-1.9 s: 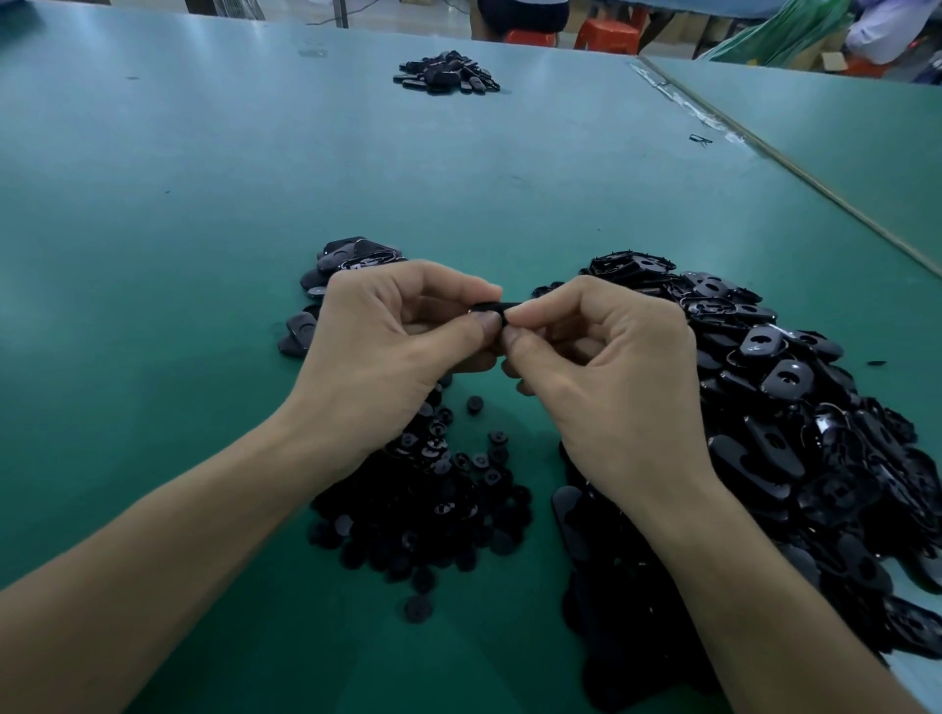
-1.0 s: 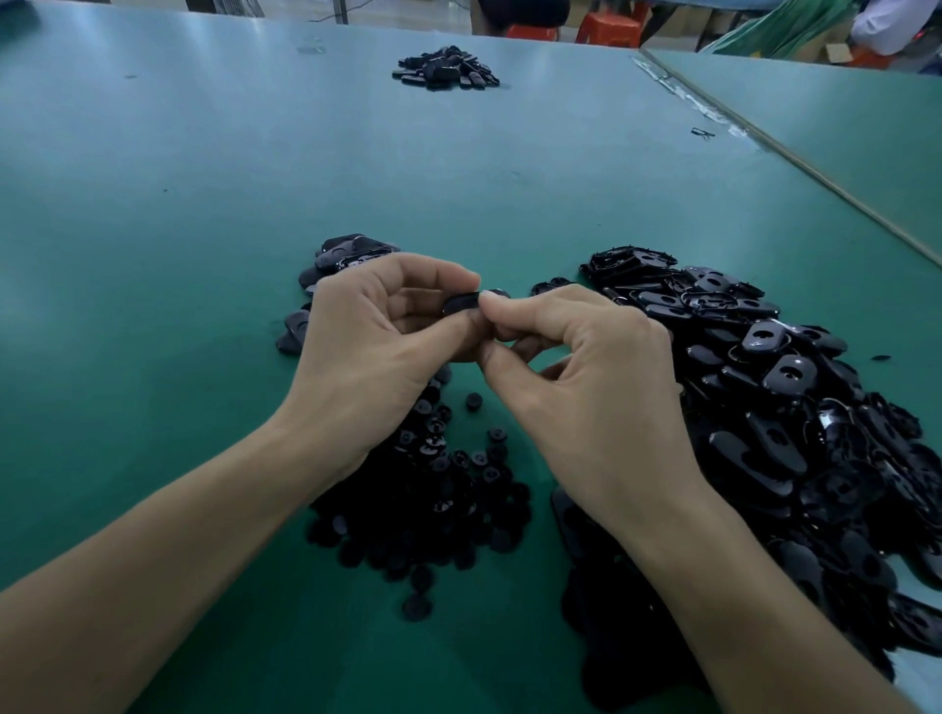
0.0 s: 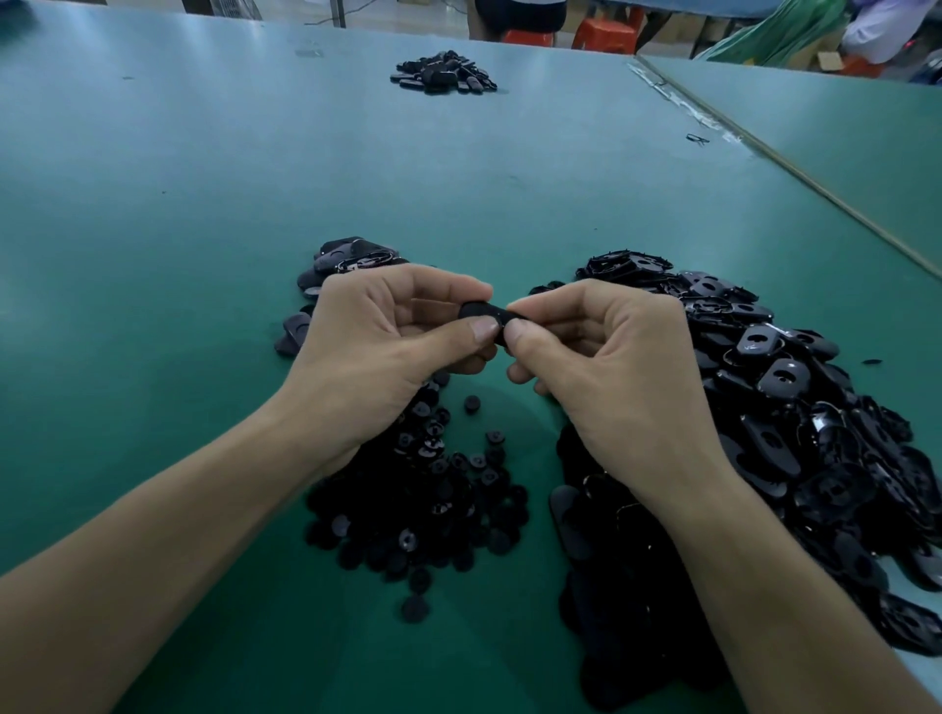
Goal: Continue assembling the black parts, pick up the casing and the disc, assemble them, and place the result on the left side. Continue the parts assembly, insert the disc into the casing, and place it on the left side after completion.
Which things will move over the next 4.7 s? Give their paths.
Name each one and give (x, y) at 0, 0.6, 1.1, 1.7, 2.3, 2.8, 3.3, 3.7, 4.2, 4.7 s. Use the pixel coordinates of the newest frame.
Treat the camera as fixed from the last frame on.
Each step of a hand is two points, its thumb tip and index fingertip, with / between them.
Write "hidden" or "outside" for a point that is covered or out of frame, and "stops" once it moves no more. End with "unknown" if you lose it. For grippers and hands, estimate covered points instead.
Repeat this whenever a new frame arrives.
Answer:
black oval plastic casing: (493, 315) (494, 317) (405, 259) (344, 289) hidden hidden hidden hidden hidden hidden
black oval plastic casing: hidden hidden hidden (580, 382) (558, 337) (519, 315) (506, 306) (457, 294) (463, 290) (473, 304)
small black disc: (471, 405) (471, 405) (471, 405) (471, 405) (471, 405) (471, 405) (471, 405) (469, 403) (501, 359) (502, 354)
left hand: (497, 329)/(493, 300) (494, 332)/(492, 305) (401, 259)/(394, 240) (375, 272)/(370, 257) (480, 305)/(480, 298) (515, 341)/(506, 323) (485, 301)/(485, 273) (453, 291)/(449, 273) (461, 302)/(456, 276) (473, 313)/(474, 286)
right hand: (507, 322)/(505, 318) (507, 325)/(512, 326) (558, 329)/(552, 297) (537, 373)/(551, 362) (528, 325)/(524, 309) (515, 309)/(519, 275) (536, 282)/(524, 312) (463, 391)/(452, 384) (500, 356)/(474, 334) (495, 354)/(492, 342)

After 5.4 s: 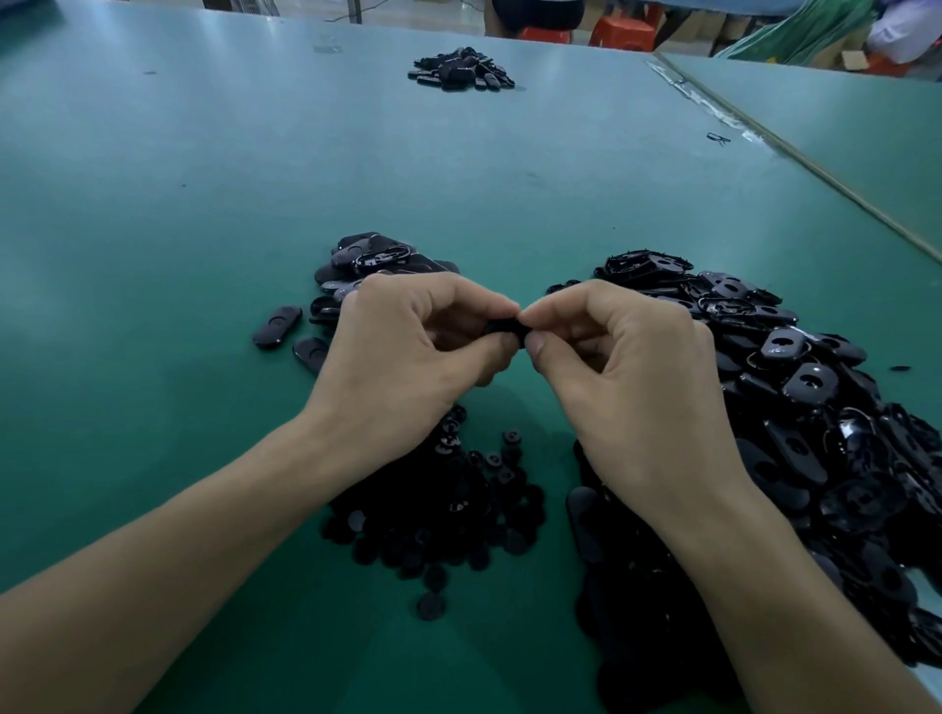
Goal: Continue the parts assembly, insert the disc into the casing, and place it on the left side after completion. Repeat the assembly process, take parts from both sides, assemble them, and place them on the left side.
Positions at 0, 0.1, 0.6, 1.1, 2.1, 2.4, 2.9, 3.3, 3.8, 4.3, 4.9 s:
black oval plastic casing: (511, 327) (511, 326) (513, 328) (516, 340) (510, 319) (511, 319) (517, 315) (511, 317) (400, 265) (365, 288) hidden
left hand: (513, 345)/(524, 314) (515, 346)/(525, 315) (518, 345)/(533, 316) (515, 347)/(535, 327) (511, 335)/(514, 311) (511, 336)/(521, 312) (508, 334)/(520, 304) (503, 323)/(507, 300) (412, 248)/(415, 225) (406, 268)/(404, 250) (450, 284)/(454, 280)
right hand: (528, 331)/(513, 319) (527, 336)/(517, 329) (527, 335)/(522, 330) (531, 348)/(563, 343) (523, 330)/(509, 291) (523, 328)/(514, 313) (527, 327)/(524, 318) (546, 311)/(530, 298) (554, 372)/(574, 342) (569, 374)/(579, 355) (583, 349)/(581, 358)

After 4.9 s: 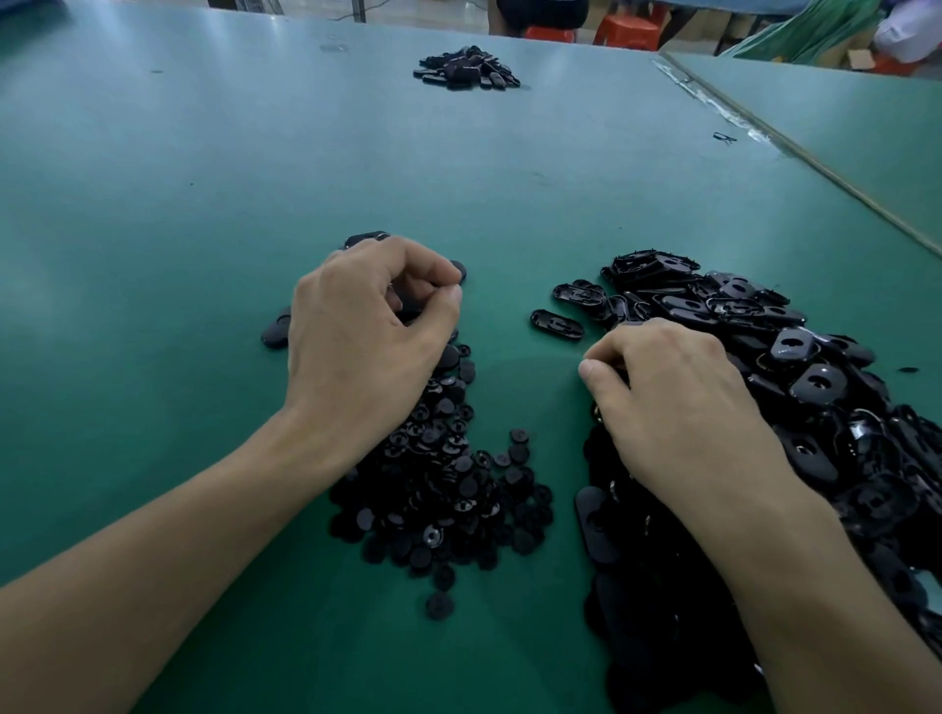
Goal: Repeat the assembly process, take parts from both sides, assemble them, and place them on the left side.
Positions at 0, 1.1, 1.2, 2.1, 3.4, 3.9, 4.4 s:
black oval plastic casing: (612, 374) (530, 308) (534, 307) (489, 283) (526, 314) (507, 305) (519, 310)
small black disc: (520, 437) (520, 437) (520, 437) (519, 401) (535, 314) hidden hidden
left hand: (457, 285)/(461, 281) (539, 335)/(525, 308) (538, 328)/(519, 306) (485, 273)/(478, 251) (530, 330)/(537, 297) (517, 311)/(522, 286) (518, 314)/(511, 271)
right hand: (590, 351)/(588, 359) (543, 300)/(540, 285) (539, 304)/(548, 297) (501, 390)/(526, 405) (535, 321)/(537, 314) (524, 323)/(514, 296) (522, 330)/(518, 299)

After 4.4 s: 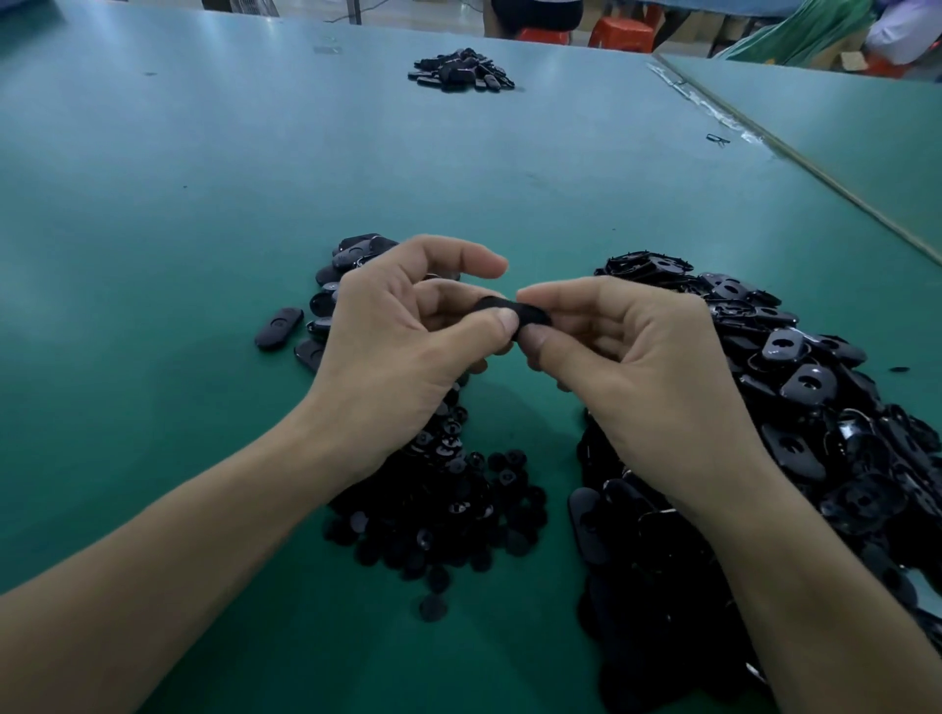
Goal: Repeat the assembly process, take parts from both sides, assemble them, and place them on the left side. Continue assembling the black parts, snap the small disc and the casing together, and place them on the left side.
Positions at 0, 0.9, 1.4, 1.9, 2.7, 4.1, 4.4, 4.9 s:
black oval plastic casing: (512, 312) (525, 318) (517, 320) (513, 318) (397, 292) hidden hidden hidden
black oval plastic casing: hidden hidden hidden hidden hidden (539, 329) (529, 324) (514, 309)
black oval plastic casing: hidden hidden hidden hidden hidden (536, 324) (532, 321) (517, 312)
left hand: (512, 316)/(505, 273) (528, 329)/(530, 288) (523, 330)/(519, 298) (514, 325)/(512, 300) (412, 275)/(431, 270) (513, 313)/(508, 293) (524, 335)/(525, 294) (517, 308)/(516, 279)
right hand: (516, 332)/(512, 301) (531, 327)/(538, 320) (527, 330)/(529, 324) (531, 328)/(523, 312) (573, 369)/(569, 322) (533, 341)/(517, 308) (536, 323)/(535, 315) (509, 343)/(514, 285)

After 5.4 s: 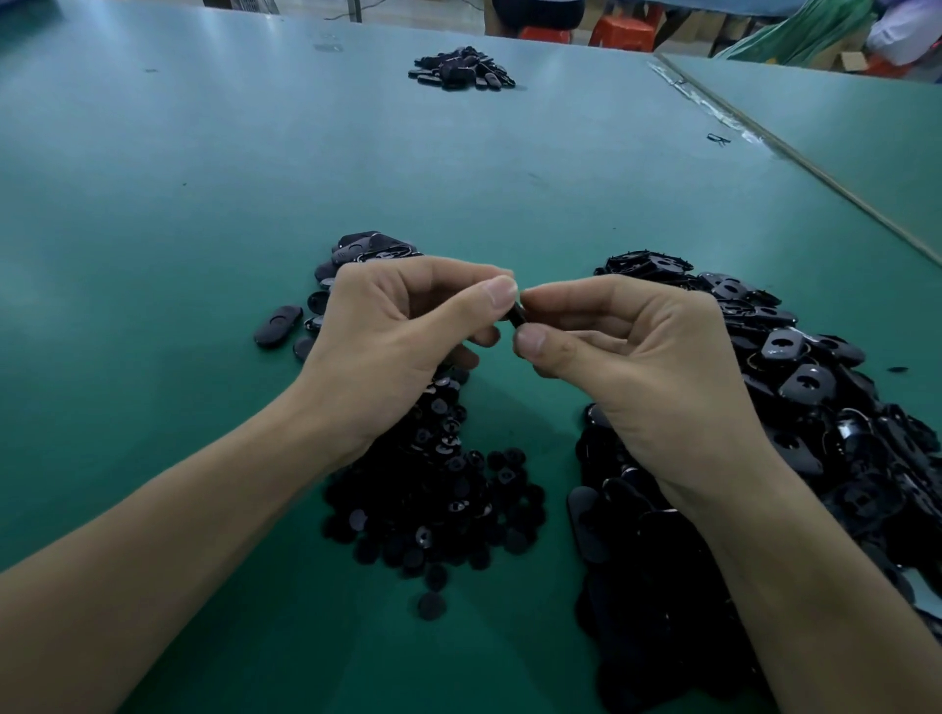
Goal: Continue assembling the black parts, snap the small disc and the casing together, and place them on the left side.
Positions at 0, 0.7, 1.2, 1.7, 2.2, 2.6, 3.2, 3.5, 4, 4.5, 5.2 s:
black oval plastic casing: (515, 312) (518, 314) (511, 314) (520, 337) (519, 320) (523, 320) (527, 307) (533, 302) (517, 309) (482, 252) (496, 277)
black oval plastic casing: (518, 314) (521, 314) (516, 311) (544, 307) (550, 370) stops
left hand: (505, 284)/(519, 286) (506, 295)/(525, 291) (494, 300)/(521, 290) (487, 335)/(532, 313) (481, 316)/(505, 293) (467, 307)/(492, 282) (509, 293)/(501, 268) (523, 306)/(519, 272) (508, 288)/(499, 251) (488, 271)/(481, 268) (474, 277)/(485, 260)
right hand: (510, 339)/(523, 302) (518, 327)/(524, 328) (521, 327)/(515, 318) (556, 296)/(555, 312) (561, 324)/(549, 321) (541, 319)/(530, 310) (540, 303)/(540, 286) (564, 289)/(558, 289) (512, 327)/(513, 300) (507, 349)/(511, 353) (494, 449)/(505, 448)

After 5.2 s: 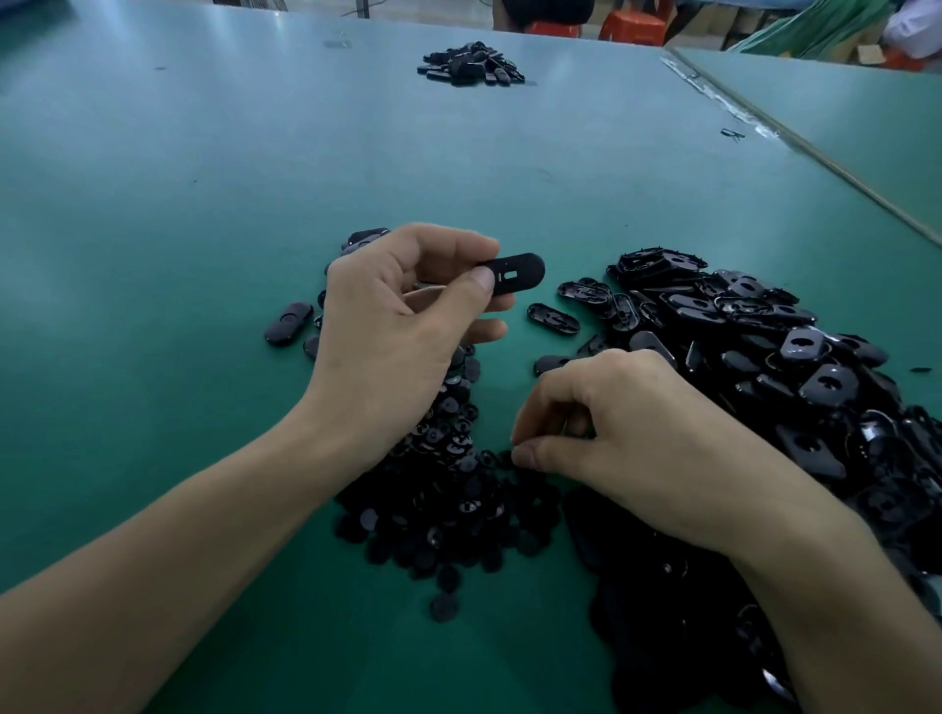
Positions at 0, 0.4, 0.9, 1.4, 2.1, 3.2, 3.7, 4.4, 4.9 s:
black oval plastic casing: (508, 274) (512, 286) (524, 306) (535, 311) (520, 321) (534, 319) (537, 321) (443, 273) (393, 294)
black oval plastic casing: (559, 367) (559, 367) (559, 367) (559, 367) (559, 367) (559, 367) (559, 367) (559, 367) (575, 378)
small black disc: (511, 458) (553, 336) (556, 300) (549, 308) (534, 325) hidden hidden hidden hidden
left hand: (485, 273)/(497, 256) (499, 288)/(503, 261) (511, 315)/(519, 288) (540, 322)/(548, 296) (533, 327)/(550, 299) (541, 333)/(534, 283) (536, 338)/(538, 296) (453, 264)/(452, 245) (419, 280)/(417, 267)
right hand: (504, 448)/(515, 448) (540, 337)/(518, 322) (557, 306)/(557, 292) (550, 314)/(552, 306) (532, 335)/(530, 319) (542, 330)/(548, 323) (552, 331)/(551, 332) (565, 357)/(539, 308) (559, 379)/(545, 355)

